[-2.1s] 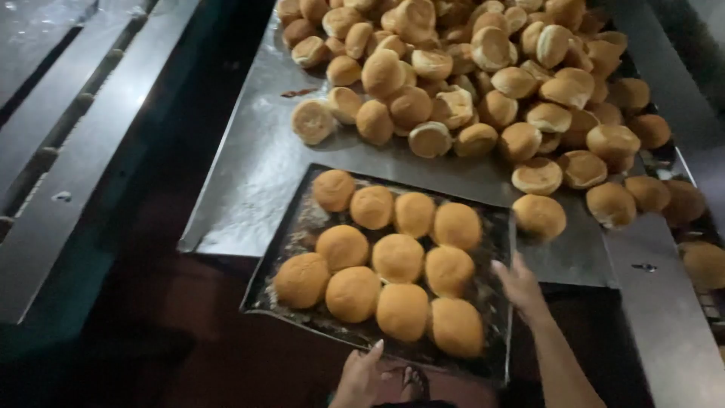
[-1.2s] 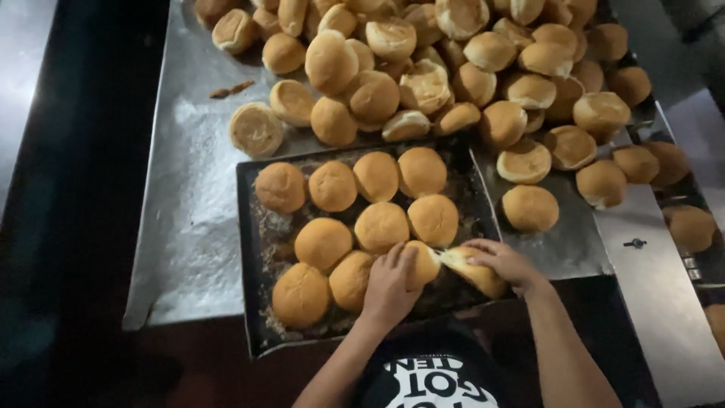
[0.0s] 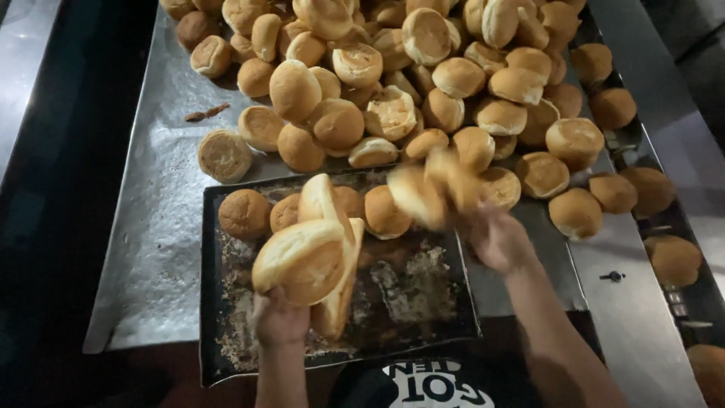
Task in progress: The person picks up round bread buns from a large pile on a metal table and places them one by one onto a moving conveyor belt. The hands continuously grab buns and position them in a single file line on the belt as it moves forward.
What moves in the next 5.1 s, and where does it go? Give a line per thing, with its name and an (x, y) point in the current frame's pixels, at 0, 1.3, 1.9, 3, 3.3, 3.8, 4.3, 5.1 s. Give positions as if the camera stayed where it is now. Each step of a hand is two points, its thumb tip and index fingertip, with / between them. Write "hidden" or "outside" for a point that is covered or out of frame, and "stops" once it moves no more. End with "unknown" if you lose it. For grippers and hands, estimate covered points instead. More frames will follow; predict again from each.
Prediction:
round bread bun: (300, 261) (441, 243) (467, 215) (504, 212) (530, 230) (541, 96) hidden hidden
round bread bun: (334, 297) (427, 295) (379, 278) (385, 192) (450, 109) hidden hidden hidden
round bread bun: (321, 206) (436, 203) (492, 197) (469, 233) (490, 239) (496, 197) (499, 156) hidden
round bread bun: (346, 244) (394, 233) (409, 216) (448, 215) (454, 216) (461, 199) hidden hidden
round bread bun: (347, 203) (347, 203) (347, 203) (347, 203) (347, 203) (347, 203) (347, 203) (363, 230)
round bread bun: (386, 212) (386, 212) (386, 212) (386, 212) (386, 212) (386, 212) (400, 219) (429, 297)
left hand: (276, 286)/(282, 250) (441, 304)/(406, 248) (374, 305)/(364, 266) (375, 214)/(367, 180) (461, 251)/(448, 199) (458, 225)/(436, 199) (399, 249)/(399, 214) (364, 250)/(361, 221)
right hand: (476, 200)/(460, 185) (452, 252)/(436, 245) (475, 269)/(502, 235) (529, 227)/(509, 210) (542, 237)/(540, 230) (492, 210)/(519, 163) (514, 183)/(536, 146) (444, 311)/(423, 271)

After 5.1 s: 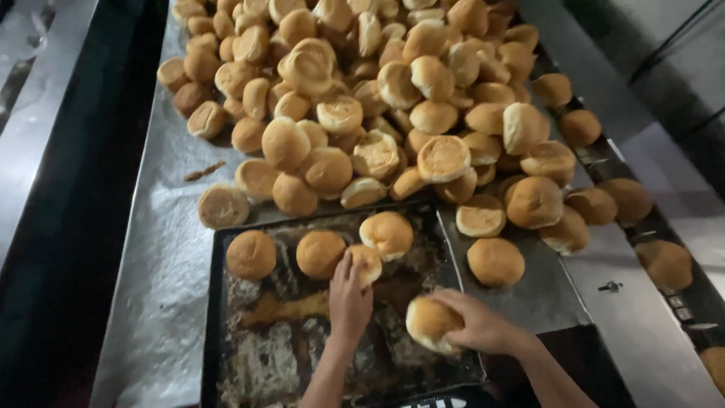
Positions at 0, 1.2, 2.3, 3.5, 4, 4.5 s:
dark baking tray: (340, 312) (340, 312) (340, 312) (332, 311) (301, 321) (287, 303)
round bread bun: (252, 255) (234, 251) (362, 115) hidden hidden hidden
round bread bun: (321, 254) (265, 248) (367, 196) hidden hidden hidden
round bread bun: (362, 264) (441, 254) (447, 160) hidden hidden hidden
round bread bun: (434, 323) (431, 287) (504, 177) hidden hidden hidden
left hand: (365, 284)/(359, 255) (252, 266)/(229, 255) (401, 216)/(378, 183) (451, 384)/(455, 351) (456, 391)/(437, 358) outside
right hand: (450, 336)/(425, 298) (449, 288)/(439, 266) (482, 324)/(484, 305) unknown

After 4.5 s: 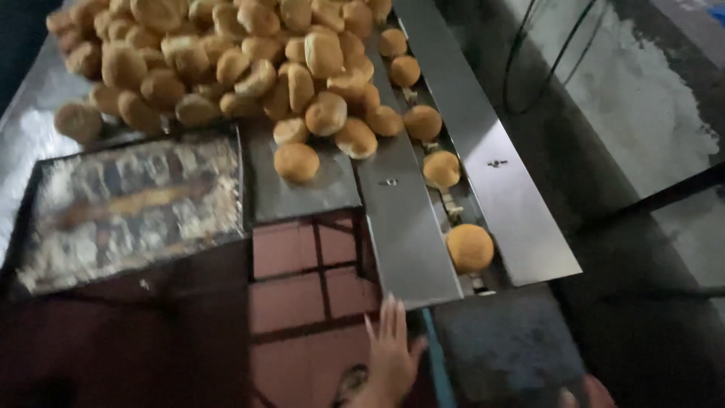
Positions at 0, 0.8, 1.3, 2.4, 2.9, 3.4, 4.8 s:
round bread bun: (469, 247) (484, 264) (442, 228) (412, 136) (412, 136) (412, 136) hidden
round bread bun: hidden (372, 118) (372, 118) (372, 118) (408, 68) (422, 23) outside
round bread bun: hidden hidden hidden (373, 69) (373, 69) (373, 69) (410, 53)
left hand: (425, 328)/(401, 300) (514, 275)/(485, 250) (480, 220)/(459, 206) (414, 86)/(400, 78) (399, 108)/(393, 111) (412, 96)/(411, 109) (407, 84)/(403, 89)
right hand: (558, 377)/(570, 353) (528, 337)/(521, 324) (588, 325)/(567, 325) (518, 104)/(508, 107) (376, 19)/(355, 0) (400, 14)/(374, 8) outside

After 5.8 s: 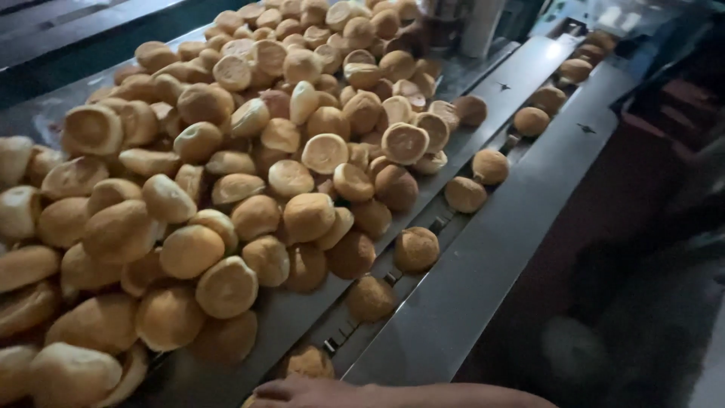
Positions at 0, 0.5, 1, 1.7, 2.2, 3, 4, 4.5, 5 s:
round bread bun: (272, 399) (267, 405) (376, 281) (376, 281) (376, 281) (376, 281) (376, 281) (376, 281) hidden
round bread bun: hidden hidden outside (472, 180) stops
round bread bun: (350, 254) (350, 254) (348, 253) (373, 235) (292, 372) (315, 346) (438, 220) stops
round bread bun: (223, 334) (223, 334) (223, 334) (226, 346) outside outside (350, 319) stops
round bread bun: hidden hidden hidden hidden (211, 393) (211, 393) (265, 406) (303, 358) (330, 338)
round bread bun: (394, 187) (394, 187) (394, 187) (394, 187) (394, 187) (394, 187) (395, 178) (348, 276) (294, 353)
right hand: outside/(249, 398) outside/(268, 402) (337, 290)/(341, 252) (376, 239)/(378, 227) (313, 395)/(287, 356) (337, 365)/(318, 323) (392, 184)/(410, 160) (359, 298)/(354, 249) (321, 381)/(298, 317)

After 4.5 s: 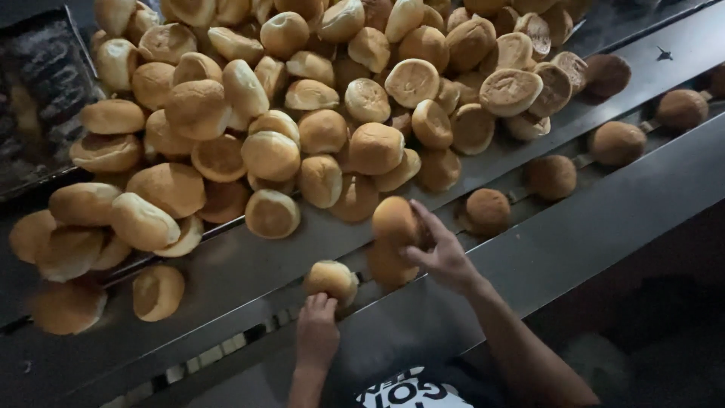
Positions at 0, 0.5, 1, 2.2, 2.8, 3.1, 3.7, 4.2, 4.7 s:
round bread bun: (330, 283) (359, 275) (391, 265) (391, 265) hidden hidden hidden hidden hidden
round bread bun: (397, 224) (324, 281) (316, 307) (485, 218) (485, 218) (485, 218) hidden hidden hidden
round bread bun: (157, 292) (157, 292) (146, 301) (318, 275) (322, 300) (347, 288) stops
round bread bun: (272, 213) (272, 213) (272, 213) (257, 225) (195, 328) (252, 339) (348, 299) stops
round bread bun: hidden hidden (393, 176) (393, 176) (393, 176) (393, 176) (390, 185) (393, 221) (322, 303)
round bread bun: (321, 180) (321, 180) (321, 180) (321, 180) (321, 180) (321, 180) (321, 180) (319, 178) (260, 277)
left hand: (327, 314)/(336, 305) (282, 314)/(286, 302) (188, 299)/(144, 293) (295, 236)/(261, 206) (204, 327)/(214, 313) (259, 333)/(251, 331) (309, 292)/(302, 282) (326, 198)/(301, 179) (268, 299)/(241, 279)
right hand: (401, 250)/(411, 199) (341, 312)/(336, 248) (330, 321)/(305, 285) (335, 297)/(329, 250) (339, 317)/(317, 290) (365, 267)/(360, 238) (393, 201)/(399, 169) (412, 245)/(415, 208) (358, 311)/(343, 277)

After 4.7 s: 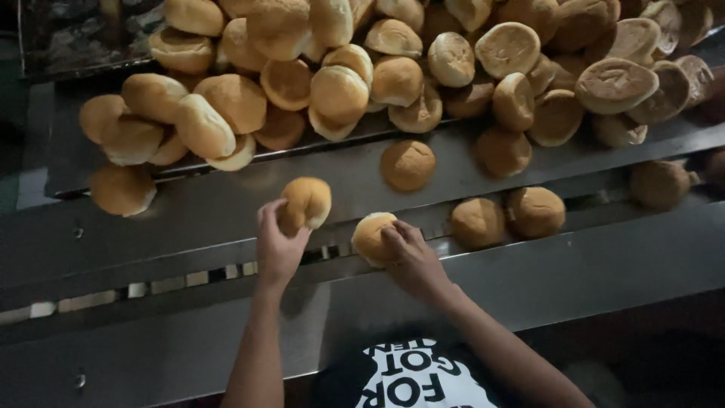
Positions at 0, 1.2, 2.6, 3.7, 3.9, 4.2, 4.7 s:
round bread bun: (377, 239) (553, 197) (553, 197) hidden hidden hidden hidden
round bread bun: (305, 204) (417, 233) (417, 233) hidden hidden hidden hidden
round bread bun: (408, 164) (409, 161) (355, 249) (472, 200) stops
round bread bun: (503, 151) (454, 168) hidden (560, 192) (560, 192) (560, 192) hidden
round bread bun: (339, 94) (339, 94) (317, 94) (349, 216) (398, 203) stops
round bread bun: (205, 126) (205, 126) (205, 126) (293, 221) (329, 240) (361, 242) (410, 237)
round bread bun: hidden (498, 121) (498, 121) (498, 121) (497, 119) (502, 114) (368, 171)
left hand: (309, 227)/(288, 201) (407, 186)/(396, 148) (346, 238)/(326, 211) (298, 256)/(274, 213) (338, 277)/(332, 247) (367, 274)/(363, 245) (410, 267)/(412, 241)
right hand: (388, 265)/(383, 228) (449, 191)/(464, 157) (341, 134)/(332, 80) (411, 231)/(401, 197) (461, 144)/(489, 114) (481, 120)/(516, 87) (381, 181)/(385, 153)

